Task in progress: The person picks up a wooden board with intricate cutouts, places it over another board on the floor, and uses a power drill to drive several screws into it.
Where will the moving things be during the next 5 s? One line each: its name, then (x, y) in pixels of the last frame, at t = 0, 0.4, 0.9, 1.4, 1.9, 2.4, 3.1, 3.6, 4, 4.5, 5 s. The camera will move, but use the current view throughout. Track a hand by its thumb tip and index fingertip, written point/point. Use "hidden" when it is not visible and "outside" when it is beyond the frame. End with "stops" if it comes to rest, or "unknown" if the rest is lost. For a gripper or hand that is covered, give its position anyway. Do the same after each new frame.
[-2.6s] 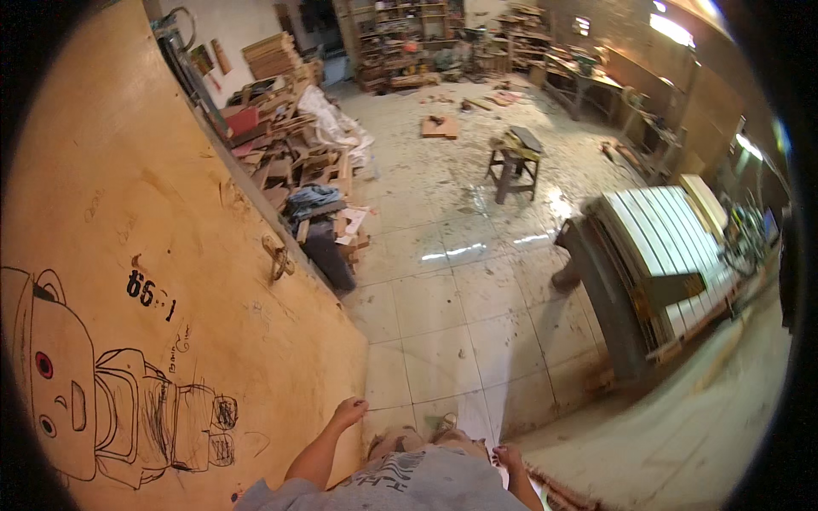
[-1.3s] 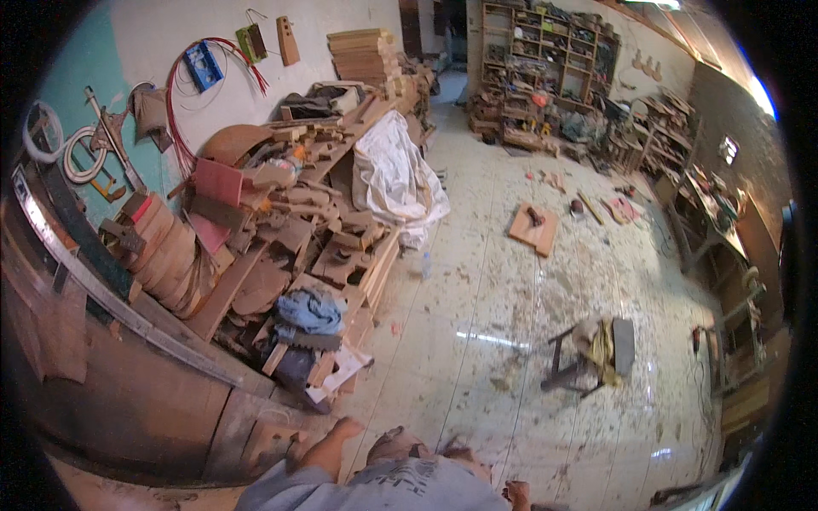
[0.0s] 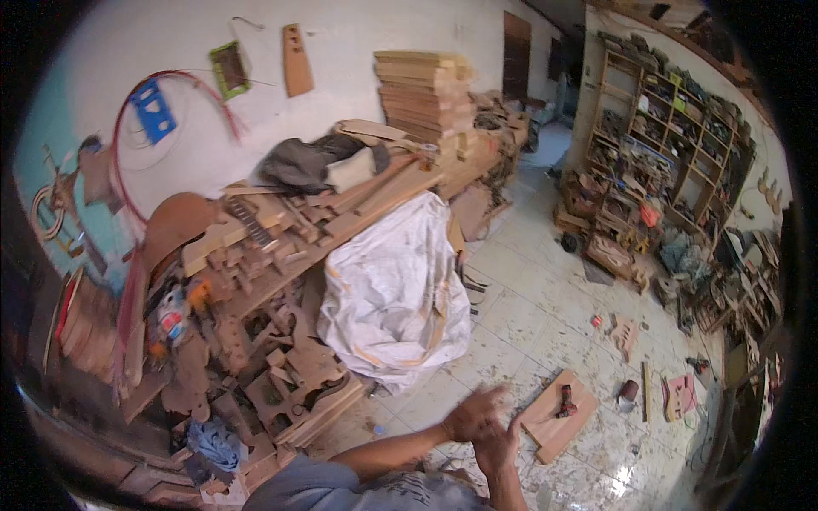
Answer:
left hand: (490, 429)/(502, 402) (501, 307)/(518, 311) (559, 220)/(581, 235) (486, 269)/(485, 270) (500, 256)/(500, 255) (514, 210)/(510, 213) (500, 205)/(495, 208) (512, 189)/(508, 192) (508, 221)/(502, 228) (554, 252)/(553, 264) (555, 280)/(555, 291)
right hand: (522, 415)/(480, 398) (494, 319)/(497, 295) (589, 304)/(593, 309) (572, 322)/(574, 330) (591, 295)/(596, 305) (575, 249)/(580, 256) (567, 223)/(570, 231) (562, 249)/(563, 257) (588, 240)/(586, 240) (535, 209)/(531, 211) (537, 208)/(537, 212)

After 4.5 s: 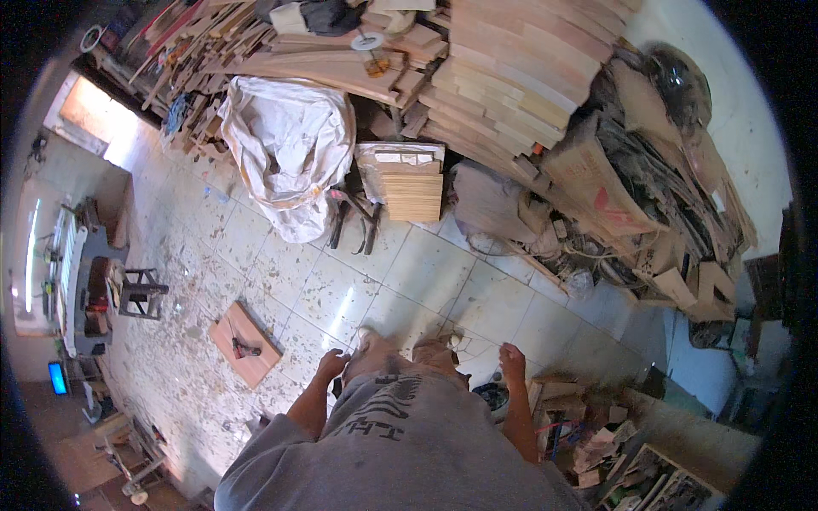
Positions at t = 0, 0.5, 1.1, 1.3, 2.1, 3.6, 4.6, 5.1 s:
narrow carved wooden board with white patches and a notch: (404, 158) (404, 158) (404, 158) (407, 160) (396, 157) (283, 222) (273, 237) (274, 235)
left hand: (355, 354)/(346, 350) (313, 343)/(310, 344) (353, 374)/(350, 379) (378, 388)/(376, 395) (385, 362)/(387, 368) (233, 284)/(255, 290) (235, 313)/(261, 321) (235, 309)/(261, 322)
right hand: (503, 352)/(507, 345) (470, 345)/(471, 347) (437, 185)/(437, 169) (434, 179)/(434, 161) (431, 159)/(427, 150) (342, 145)/(355, 143) (298, 158)/(312, 153) (306, 154)/(319, 148)

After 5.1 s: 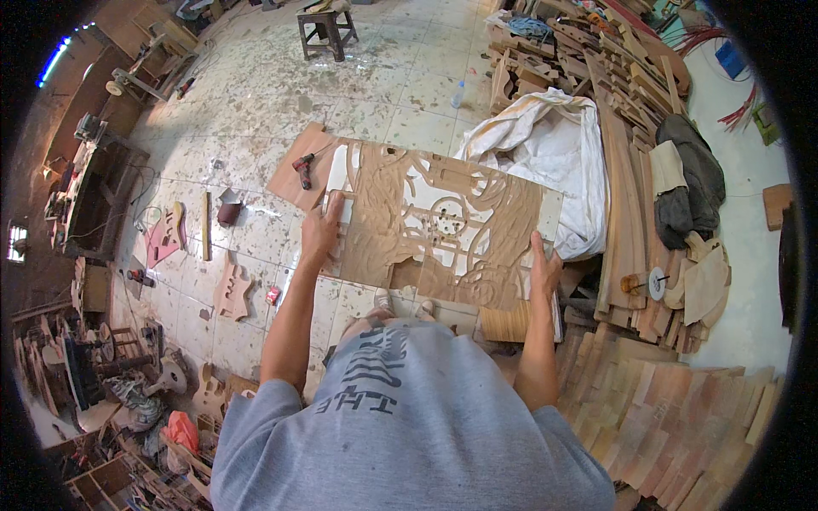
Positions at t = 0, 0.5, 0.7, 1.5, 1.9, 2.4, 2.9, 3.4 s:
narrow carved wooden board with white patches and a notch: (441, 225) (441, 219) (444, 218) (413, 248) (406, 247) (413, 253) (422, 271) (447, 292)
left hand: (339, 195)/(334, 223) (355, 210)/(330, 213) (353, 206)/(338, 210) (258, 190)/(291, 204) (281, 190)/(296, 168) (303, 207)/(325, 196) (316, 218)/(331, 236) (331, 276)/(325, 283)
right hand: (537, 234)/(543, 237) (540, 232)/(548, 238) (546, 232)/(554, 232) (555, 258)/(542, 238) (546, 267)/(518, 248) (531, 266)/(511, 247) (489, 290)/(484, 271) (462, 317)/(470, 300)

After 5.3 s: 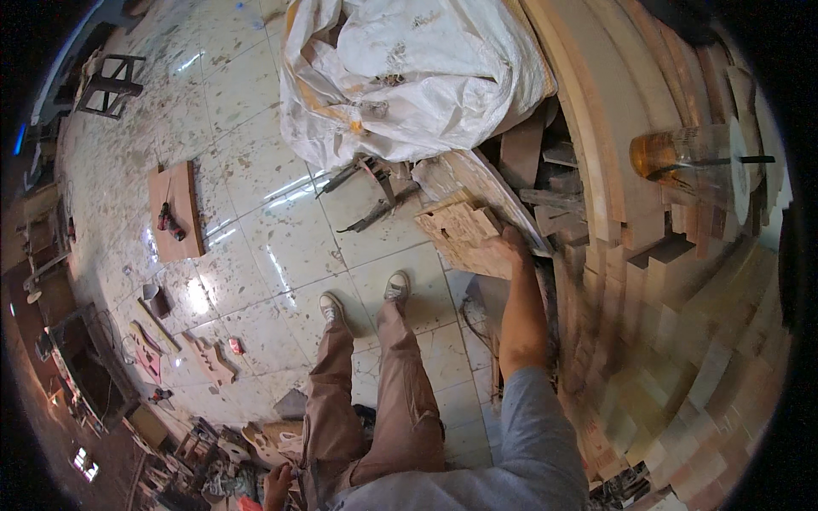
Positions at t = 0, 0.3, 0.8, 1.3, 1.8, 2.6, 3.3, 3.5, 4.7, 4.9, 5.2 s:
wide carved wooden board with holes and one white-patterned face: (477, 184) (477, 184) (477, 184) (480, 186) (504, 196) (491, 298) (219, 288) (207, 292) (263, 341) (226, 331) (179, 312)
left hand: (286, 462)/(287, 461) (292, 458)/(292, 451) (281, 451)/(284, 449) (286, 447)/(288, 445) (295, 443)/(300, 442) (264, 364)/(276, 356) (157, 394)/(167, 381) (153, 403)/(162, 389) (142, 400)/(141, 382) (127, 407)/(114, 376) (105, 397)/(102, 366)
right hand: (487, 240)/(498, 233) (492, 240)/(501, 238) (508, 236)/(518, 234) (522, 242)/(538, 229) (541, 253)/(556, 237) outside/(681, 503) (303, 467)/(340, 419) (281, 464)/(318, 414) (385, 358)/(337, 287) (246, 316)/(240, 241) (156, 261)/(161, 215)

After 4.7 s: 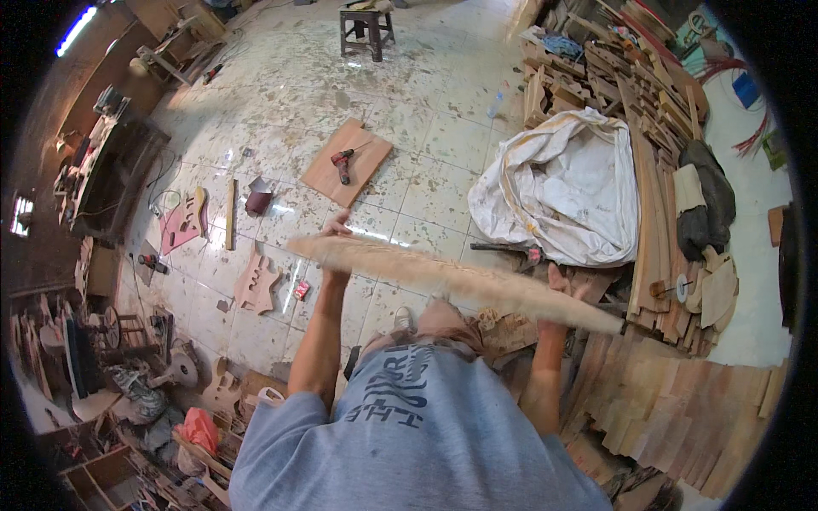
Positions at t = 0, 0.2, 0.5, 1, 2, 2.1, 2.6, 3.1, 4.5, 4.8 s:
wide carved wooden board with holes and one white-patterned face: (450, 281) (436, 254) (404, 213) (349, 182) (239, 150) (239, 140) (257, 151) (276, 172) (340, 172) (345, 171)
red and black cordless drill: (343, 164) (343, 164) (343, 164) (343, 164) (343, 164) (343, 164) (343, 164) (341, 164) (398, 200) (398, 200)
left hand: (331, 231)/(346, 222) (310, 219)/(326, 191) (301, 189)/(306, 174) (264, 185)/(263, 168) (175, 149)/(179, 159) (186, 137)/(187, 149) (211, 139)/(211, 150) (230, 154)/(230, 162) (299, 167)/(296, 165) (304, 164)/(302, 162)
right hand: (580, 287)/(562, 265) (550, 248)/(547, 228) (509, 198)/(504, 184) (439, 155)/(439, 152) (309, 163)/(319, 160) (308, 173)/(315, 177) (345, 182)/(360, 179) (338, 179)/(352, 163) (368, 192)/(374, 192) (377, 192)/(380, 194)

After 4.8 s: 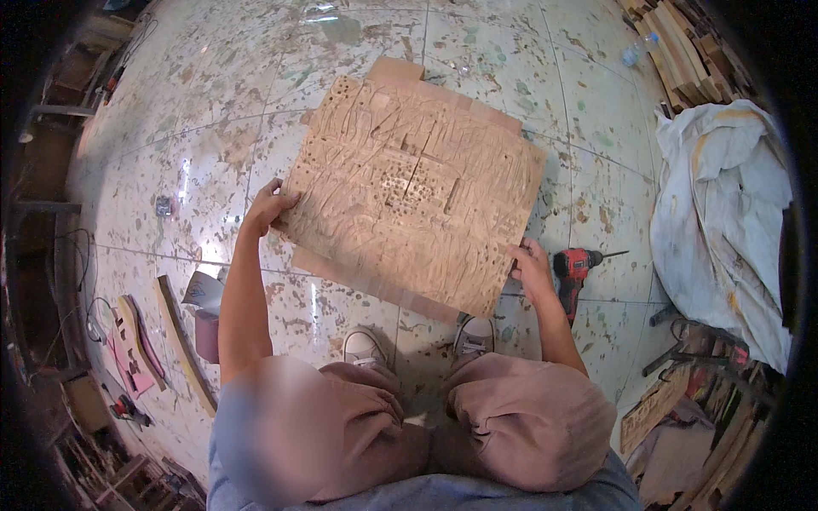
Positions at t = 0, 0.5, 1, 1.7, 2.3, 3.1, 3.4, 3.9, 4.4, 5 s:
left hand: (299, 197)/(289, 187) (299, 195)/(290, 189) (297, 199)/(288, 193) (301, 197)/(287, 190) (300, 197)/(294, 193) (298, 195)/(290, 193) (297, 195)/(288, 195) (299, 193)/(287, 210) stops

